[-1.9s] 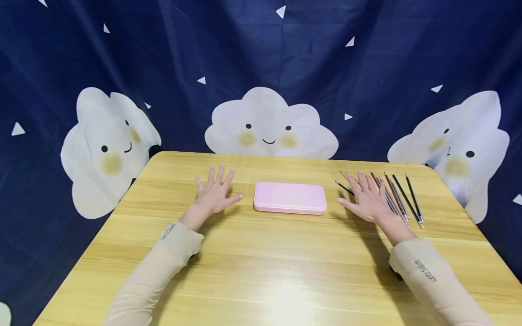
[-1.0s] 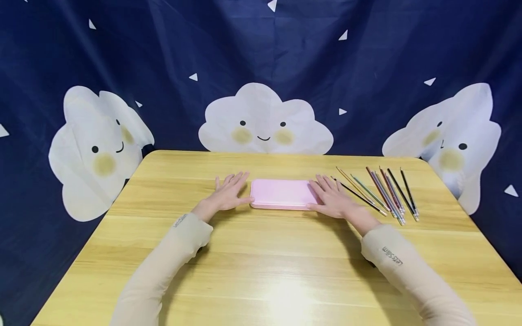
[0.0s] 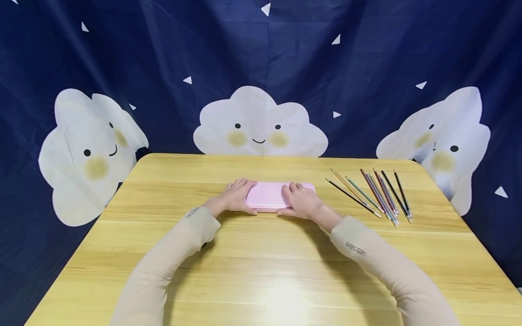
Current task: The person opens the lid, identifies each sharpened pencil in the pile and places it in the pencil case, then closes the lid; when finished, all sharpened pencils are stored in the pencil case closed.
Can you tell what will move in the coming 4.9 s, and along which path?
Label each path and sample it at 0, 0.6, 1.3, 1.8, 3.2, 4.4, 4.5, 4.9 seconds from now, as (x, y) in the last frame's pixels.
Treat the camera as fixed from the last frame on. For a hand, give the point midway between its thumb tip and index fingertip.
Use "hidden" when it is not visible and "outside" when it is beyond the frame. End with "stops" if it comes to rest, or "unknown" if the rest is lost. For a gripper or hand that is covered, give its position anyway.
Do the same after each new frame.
right hand: (281, 203) (278, 201) (281, 196) (279, 203) (302, 186) (312, 168) (311, 172) (312, 183)

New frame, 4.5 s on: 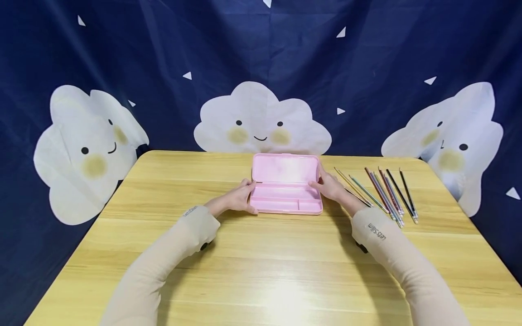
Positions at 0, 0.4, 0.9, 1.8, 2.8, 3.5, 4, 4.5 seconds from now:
black pencil: (355, 197) (355, 197) (355, 197) (355, 197) (354, 197) (353, 197) (337, 187) (310, 191)
right hand: (313, 171) (315, 182) (316, 196) (331, 199) (351, 199) (352, 196) (338, 188) (311, 192)

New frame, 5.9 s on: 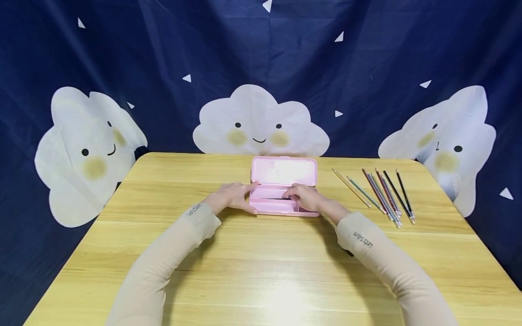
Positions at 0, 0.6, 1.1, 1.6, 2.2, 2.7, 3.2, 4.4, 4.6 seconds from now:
yellow pencil: (353, 188) (353, 188) (353, 188) (353, 188) (349, 188) (350, 188) (349, 189) (314, 187) (309, 190)
right hand: (285, 199) (294, 198) (318, 191) (340, 187) (351, 189) (351, 193) (352, 190) (321, 189) (315, 192)

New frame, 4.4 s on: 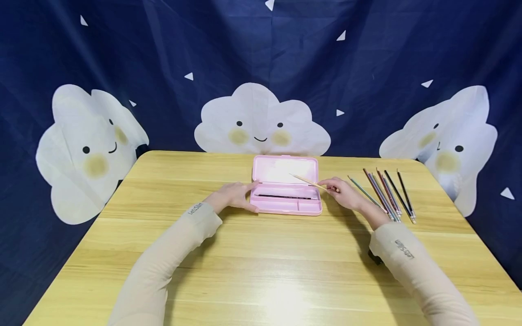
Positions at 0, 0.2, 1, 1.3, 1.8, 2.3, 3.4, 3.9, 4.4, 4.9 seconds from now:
yellow pencil: (316, 186) (311, 189) (289, 194) (286, 195) stops
right hand: (322, 188) (317, 191) (296, 193) (295, 197) (294, 197) (302, 193) (347, 190) (362, 191) (365, 195) (360, 202)

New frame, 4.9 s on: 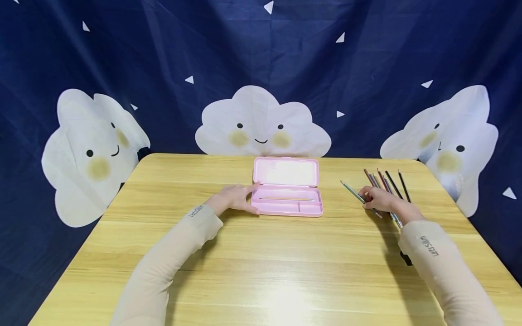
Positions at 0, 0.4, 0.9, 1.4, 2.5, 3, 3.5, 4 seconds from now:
teal green pencil: (361, 199) (360, 195) (344, 195) (325, 192) (293, 195) (288, 195) stops
right hand: (361, 202) (361, 198) (343, 196) (326, 194) (297, 197) (291, 197) (290, 196) (298, 193)

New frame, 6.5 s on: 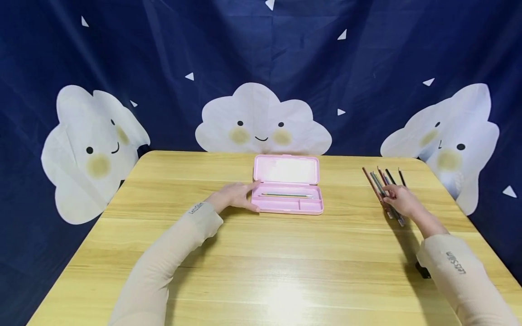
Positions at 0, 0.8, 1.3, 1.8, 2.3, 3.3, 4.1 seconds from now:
pale striped pencil: (385, 197) (384, 198) (381, 198) (371, 190) (354, 191) (306, 191) (288, 190)
right hand: (383, 194) (384, 198) (380, 198) (370, 191) (349, 190) (311, 193) (291, 191)

